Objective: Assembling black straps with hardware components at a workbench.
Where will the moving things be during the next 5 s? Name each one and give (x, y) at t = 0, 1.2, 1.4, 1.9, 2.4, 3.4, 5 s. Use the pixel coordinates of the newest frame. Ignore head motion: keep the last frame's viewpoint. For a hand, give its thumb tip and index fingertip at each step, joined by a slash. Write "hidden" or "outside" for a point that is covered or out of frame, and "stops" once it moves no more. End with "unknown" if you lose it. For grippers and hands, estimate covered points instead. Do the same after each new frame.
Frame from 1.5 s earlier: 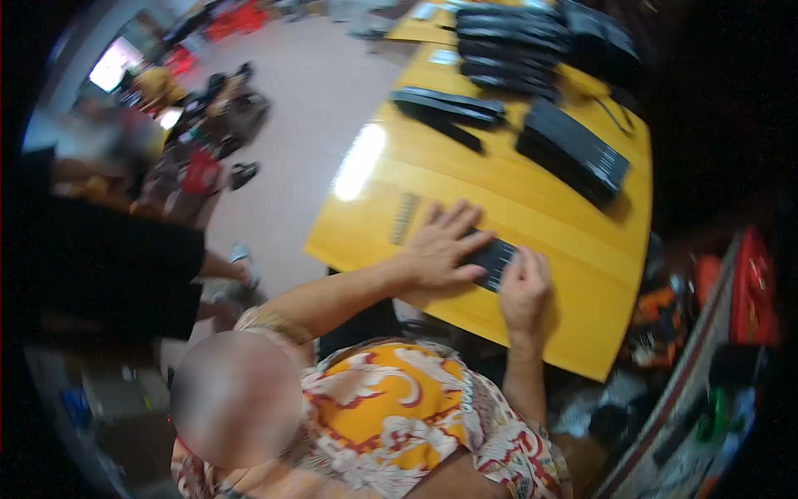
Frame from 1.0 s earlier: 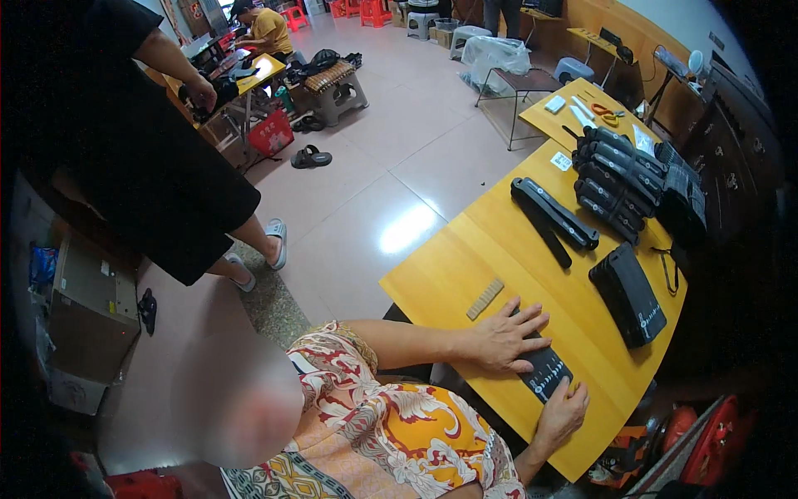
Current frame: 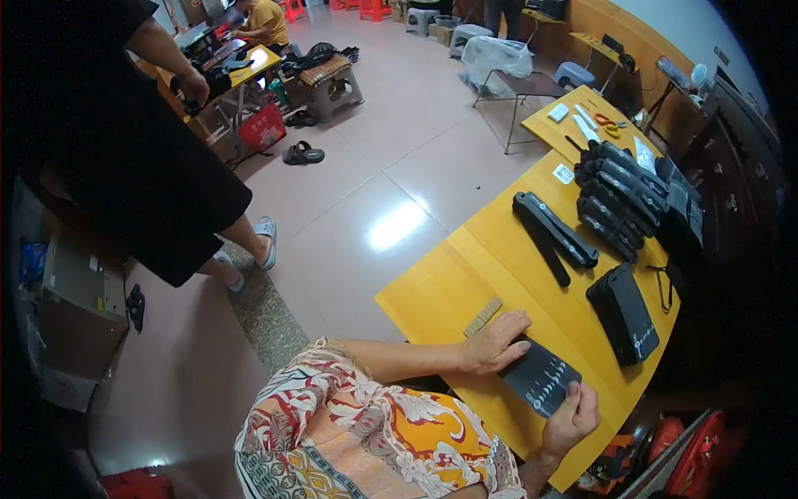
fanned set of black straps: (534, 372) (584, 360) (583, 360) (606, 349) (638, 312) stops
left hand: (521, 350)/(524, 324) (552, 316)/(554, 322) (554, 311)/(549, 321) (584, 299)/(587, 290) (625, 270)/(624, 257) (612, 278)/(612, 258) (558, 235)/(558, 219)
right hand: (579, 387)/(578, 392) (622, 398)/(613, 395) (623, 396)/(609, 398) (632, 392)/(639, 384) (663, 348)/(657, 357) (646, 348)/(652, 350) (558, 274)/(566, 263)

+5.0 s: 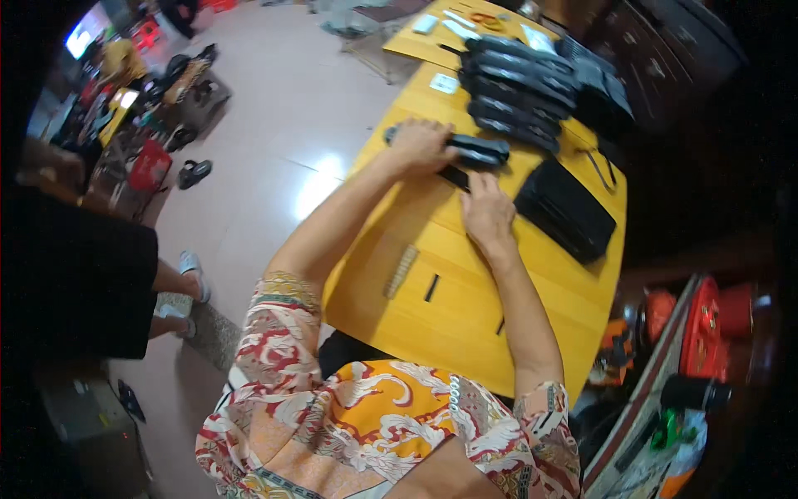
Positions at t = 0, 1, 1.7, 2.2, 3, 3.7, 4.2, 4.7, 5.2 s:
narrow stack of black straps: (451, 175) (454, 271) (480, 299) (488, 348) (459, 272) (463, 278) (463, 277) (465, 275) (464, 269)
left hand: (454, 152)/(448, 135) (457, 170)/(463, 132) (384, 251)/(398, 224) (445, 350)/(433, 359) (432, 272)/(452, 294) (436, 275)/(450, 290) unknown
right hand: (468, 194)/(474, 179) (486, 307)/(491, 311) (511, 333)/(500, 326) (527, 341)/(520, 336) (450, 327)/(449, 309) (445, 328)/(447, 318) stops

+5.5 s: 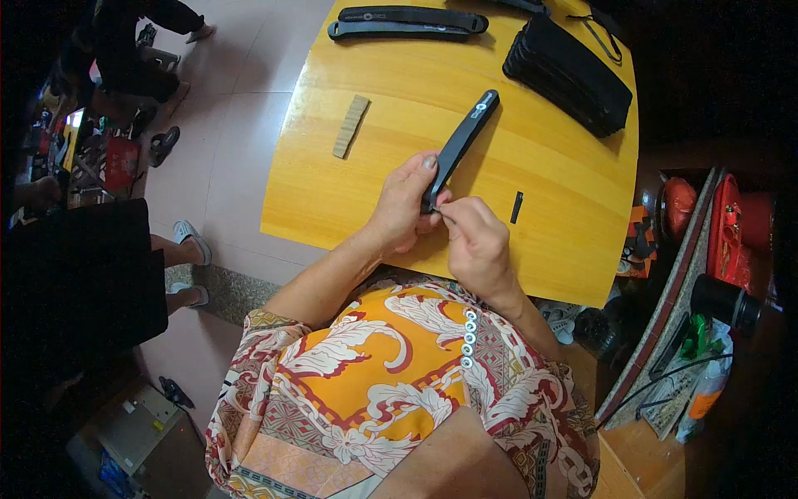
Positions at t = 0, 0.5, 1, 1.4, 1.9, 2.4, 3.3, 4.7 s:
narrow stack of black straps: (459, 146) (453, 144) (455, 145) (458, 149) (458, 146) (447, 142) (445, 156) (453, 169)
left hand: (431, 158)/(449, 156) (429, 159)/(446, 157) (430, 161)/(446, 159) (435, 165)/(452, 162) (439, 164)/(452, 185) (436, 164)/(447, 186) (419, 167)/(446, 184) (412, 202)/(415, 174)
right hand: (449, 223)/(444, 208) (460, 221)/(451, 209) (454, 227)/(448, 210) (458, 219)/(453, 211) (450, 229)/(458, 226) (431, 245)/(441, 248) (448, 228)/(431, 199) (419, 207)/(404, 182)

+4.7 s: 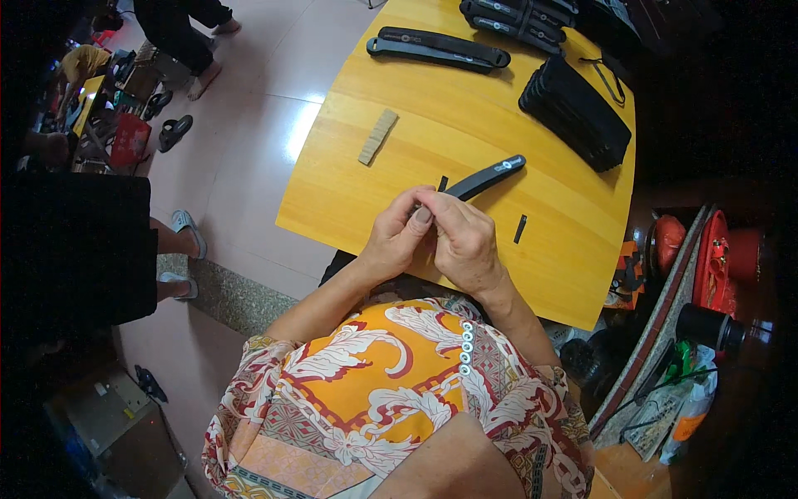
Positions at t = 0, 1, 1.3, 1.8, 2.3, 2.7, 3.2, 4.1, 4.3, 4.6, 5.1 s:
narrow stack of black straps: (469, 187) (464, 183) (475, 219) (442, 207) (410, 163) (433, 163) (434, 175) (436, 172) stops
left hand: (428, 214)/(432, 190) (422, 209)/(429, 198) (437, 231)/(445, 222) (385, 238)/(403, 221) (367, 220)/(384, 198) (392, 181)/(413, 189) (400, 186)/(423, 195) (413, 186)/(423, 204) (415, 185)/(424, 204) (414, 185)/(424, 202) (420, 192)/(434, 193)
right hand: (436, 218)/(427, 193) (461, 217)/(469, 192) (504, 198)/(503, 191) (651, 191)/(648, 196) (490, 129)/(491, 132) (457, 229)/(456, 207) (469, 221)/(461, 217) (436, 230)/(431, 221) stops

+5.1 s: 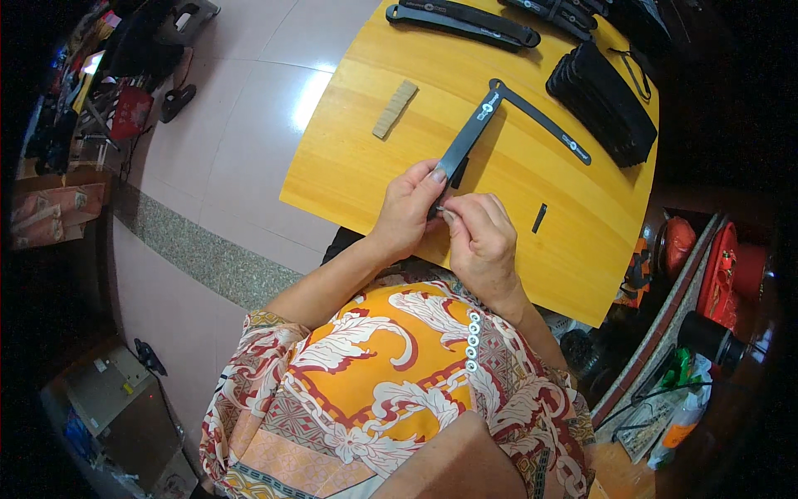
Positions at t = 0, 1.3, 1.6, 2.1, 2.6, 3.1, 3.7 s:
narrow stack of black straps: (463, 146) (479, 162) (470, 149) (452, 129) (460, 163) (447, 159) (452, 182)
left hand: (440, 171)/(453, 172) (439, 173)/(460, 179) (455, 159)/(464, 188) (445, 149)/(463, 169) (433, 171)/(452, 186) (439, 216)/(423, 184) (413, 231)/(406, 180)
right hand: (457, 214)/(453, 204) (459, 220)/(463, 224) (457, 227)/(458, 223) (454, 231)/(453, 234) (460, 248)/(451, 215) (447, 228)/(442, 206) (429, 219)/(423, 206)

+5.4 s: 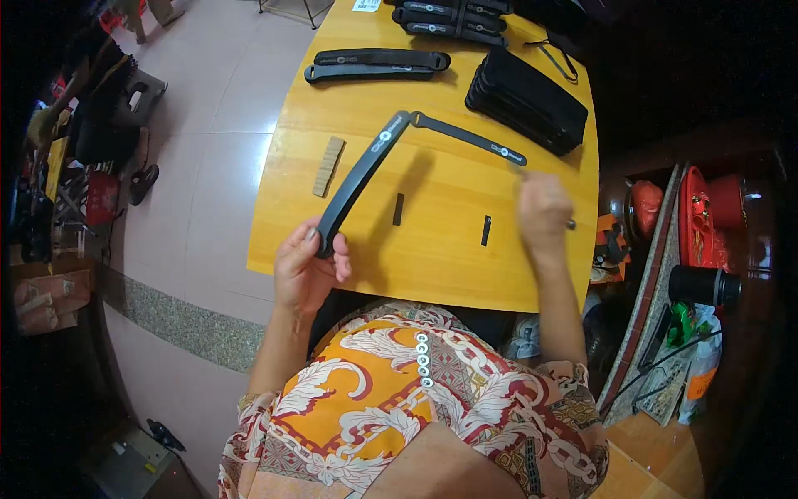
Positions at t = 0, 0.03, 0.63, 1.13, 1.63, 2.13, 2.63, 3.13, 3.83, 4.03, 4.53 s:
narrow stack of black straps: (357, 178) (360, 176) (372, 185) (374, 182) (376, 179) (371, 180) (376, 179) (382, 179) stops
single black strap with white logo: (545, 198) (528, 197) (473, 159) (476, 150) stops
left hand: (313, 236)/(333, 220) (314, 229)/(334, 214) (321, 230)/(344, 218) (321, 230)/(344, 217) (357, 211)/(370, 212) (353, 206)/(367, 212) (358, 206)/(371, 212) (366, 209)/(376, 217) stops
right hand: (547, 181)/(546, 185) (512, 184)/(513, 191) (437, 150)/(436, 142) (485, 146)/(484, 140) (458, 195)/(453, 184) (398, 248)/(390, 239) (394, 246)/(389, 238) (395, 240)/(389, 245) (400, 243)/(397, 245) (398, 242)/(396, 243) (395, 241)/(389, 245)

